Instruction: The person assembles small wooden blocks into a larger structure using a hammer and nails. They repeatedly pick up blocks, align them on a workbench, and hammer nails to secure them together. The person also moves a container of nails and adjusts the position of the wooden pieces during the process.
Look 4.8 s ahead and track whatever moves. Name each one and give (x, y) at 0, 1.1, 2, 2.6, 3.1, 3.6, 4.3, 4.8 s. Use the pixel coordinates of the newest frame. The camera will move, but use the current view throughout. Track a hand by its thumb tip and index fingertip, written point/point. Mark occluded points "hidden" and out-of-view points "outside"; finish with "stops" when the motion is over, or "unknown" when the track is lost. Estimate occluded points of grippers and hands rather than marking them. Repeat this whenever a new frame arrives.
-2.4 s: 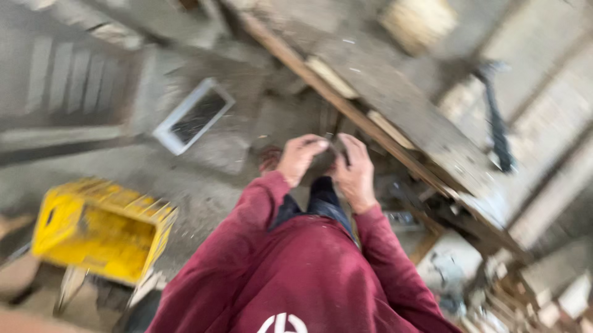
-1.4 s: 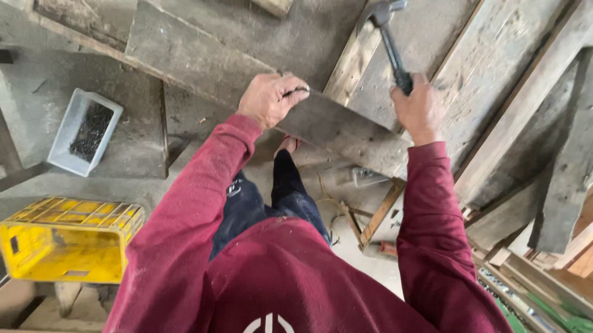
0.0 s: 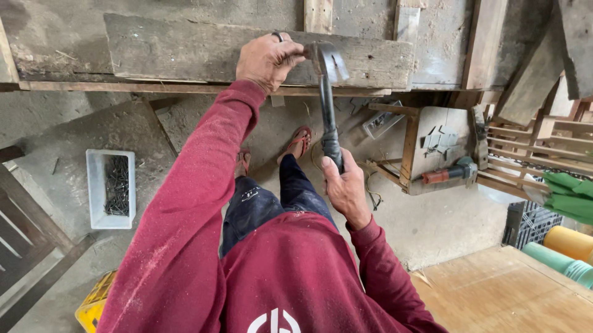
claw hammer with black grip: (327, 104) (331, 103) (328, 102) (346, 100) (327, 94) (319, 107) (314, 112) (346, 98)
small bunch of dark nails: (277, 37) hidden hidden (244, 7) (241, 8) (237, 42) (236, 42) (228, 32)
left hand: (304, 57)/(302, 49) (251, 4)/(253, 7) (243, 0)/(245, 6) outside outside (261, 43)/(257, 39) (267, 63)/(267, 55) (245, 35)/(247, 22)
right hand: (324, 158)/(326, 153) (329, 157)/(326, 157) (334, 141)/(336, 147) (341, 138)/(336, 151) (329, 135)/(333, 146) (320, 154)/(320, 156) (313, 159)/(314, 162) (329, 158)/(325, 155)

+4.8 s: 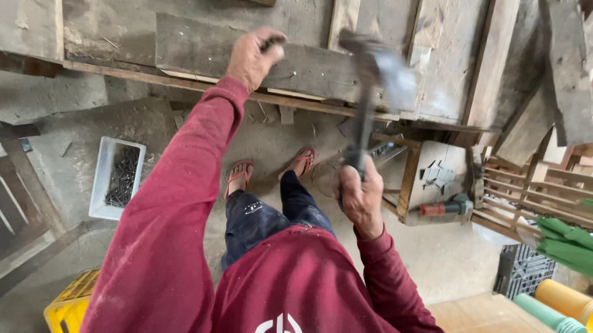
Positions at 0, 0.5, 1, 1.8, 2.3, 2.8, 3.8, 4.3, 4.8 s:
claw hammer with black grip: (364, 116) (444, 133) (423, 84) (315, 114) outside (395, 6) stops
grey plank with three attached blocks: (285, 68) (285, 68) (285, 68) (285, 68) (285, 68) (292, 87) outside outside outside
small bunch of dark nails: (269, 43) (238, 25) hidden hidden hidden hidden hidden hidden hidden
left hand: (283, 48)/(287, 38) (244, 18)/(238, 10) (238, 8)/(238, 3) (238, 7)/(236, 16) (227, 14)/(227, 13) (241, 20)/(238, 27) outside outside outside
right hand: (348, 164)/(343, 162) (393, 188)/(372, 151) (372, 154)/(361, 150) (319, 144)/(317, 152) (432, 31)/(438, 18) (371, 64)/(369, 57) outside outside outside

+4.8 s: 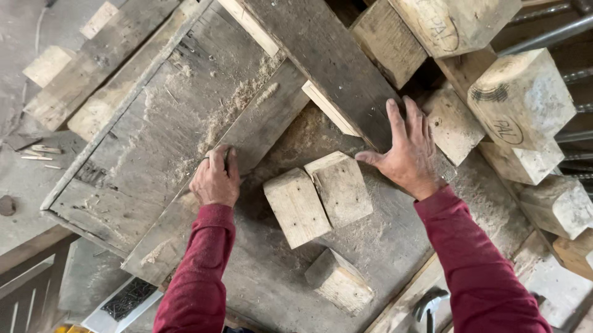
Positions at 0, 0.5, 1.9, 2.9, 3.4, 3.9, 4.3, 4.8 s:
grey plank with three attached blocks: (338, 74) (323, 70) (314, 111) (354, 83) (369, 73) (313, 14) stops
yellowish rough wooden block: (340, 282) (340, 282) (340, 282) (340, 282) (340, 282) (340, 282) (340, 282) (323, 261)
pale wooden block with cut corners: (340, 189) (340, 189) (340, 189) (340, 189) (340, 189) (340, 189) (340, 189) (323, 160)
small bunch of dark nails: hidden (229, 151) (229, 162) (290, 39) (297, 24) hidden hidden hidden
left hand: (232, 151)/(227, 150) (236, 149)/(229, 146) (234, 153)/(228, 150) (353, 64)/(320, 54) (372, 38)/(330, 37) (341, 72)/(318, 62) (257, 207)/(233, 186) (332, 179)/(292, 155)
right hand: (361, 155)/(395, 99) (373, 157)/(389, 110) (395, 92)/(388, 84) (390, 117)/(408, 88) (427, 185)/(482, 174) (408, 202)/(443, 190) (308, 303)/(338, 277) (317, 292)/(339, 280)

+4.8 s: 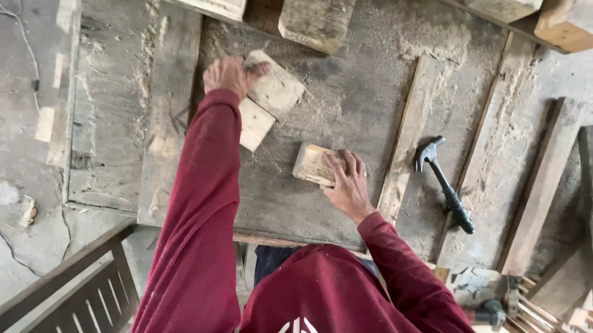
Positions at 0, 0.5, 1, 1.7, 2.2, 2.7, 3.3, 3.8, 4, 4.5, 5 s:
grey plank with three attached blocks: (264, 17) (264, 17) (264, 17) (264, 17) outside (245, 41) (259, 65) (259, 83) (278, 73) (477, 40) (525, 45)
pale wooden block with cut corners: (273, 84) (283, 126) (282, 128) (291, 128) (287, 135) stops
left hand: (270, 68)/(241, 80) (278, 112)/(251, 118) (278, 112)/(248, 116) (287, 113)/(257, 113) outside (243, 46)/(207, 42) (250, 62)/(223, 83) (234, 93)/(241, 108) (241, 81)/(243, 81) (467, 36)/(435, 46) (517, 44)/(495, 56)
right hand: (325, 189)/(329, 156) (323, 180)/(329, 147) (323, 183)/(328, 150) (325, 181)/(338, 151) (306, 45)/outside (320, 81)/(321, 35) (326, 99)/(328, 61) (324, 115)/(323, 74) (353, 109)/(353, 60) (526, 109)/(561, 64) (574, 108)/outside

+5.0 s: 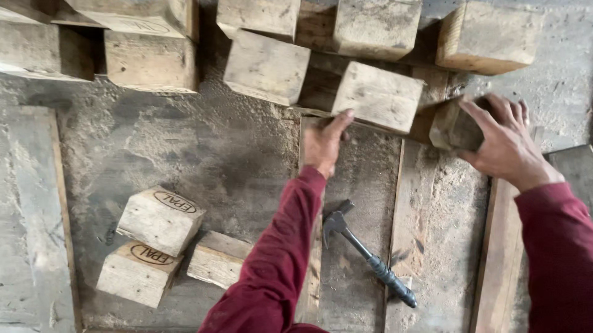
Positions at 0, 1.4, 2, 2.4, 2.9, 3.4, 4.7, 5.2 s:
yellowish rough wooden block: (221, 260) (170, 307) outside outside outside outside outside (287, 332)
pale wooden block with nail holes: (139, 274) outside outside outside outside outside outside outside
small bunch of dark nails: hidden (78, 306) outside outside outside hidden hidden hidden
left hand: (347, 113)/(343, 120) (104, 294)/(108, 282) outside outside outside outside outside/(251, 314) (285, 327)/(237, 306)
right hand: (454, 159)/(460, 101) (221, 308)/(209, 267) outside outside outside outside outside outside

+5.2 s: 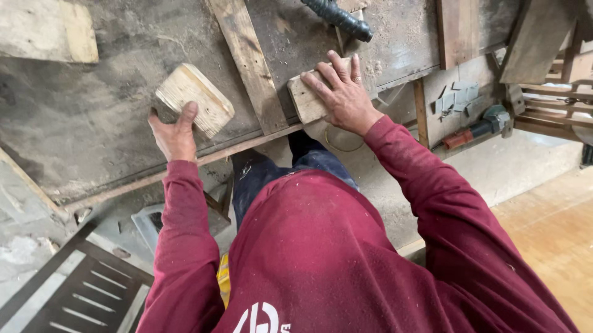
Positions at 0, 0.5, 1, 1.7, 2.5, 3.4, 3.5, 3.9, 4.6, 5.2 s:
yellowish rough wooden block: (196, 100) (184, 117) (186, 119) (213, 157) (232, 140) (222, 114) (221, 115) (221, 113) (208, 139) (191, 133)
pale wooden block with nail holes: (320, 93) (304, 110) (320, 109) stops
left hand: (195, 101)/(144, 107) (188, 84)/(156, 112) (151, 107)/(160, 118) (166, 149)/(176, 151) (213, 153)/(203, 127) (212, 136)/(189, 104) (208, 130)/(195, 102) (208, 125)/(191, 97) (183, 154)/(185, 132) (186, 179)/(183, 141)
right hand: (321, 113)/(304, 71) (295, 146)/(283, 96) (236, 151)/(231, 127) (224, 150)/(234, 131) (233, 121)/(243, 112) (246, 95)/(252, 91) (242, 91)/(246, 90) (238, 89)/(244, 90) (232, 114)/(224, 102) (211, 190)/(228, 104)

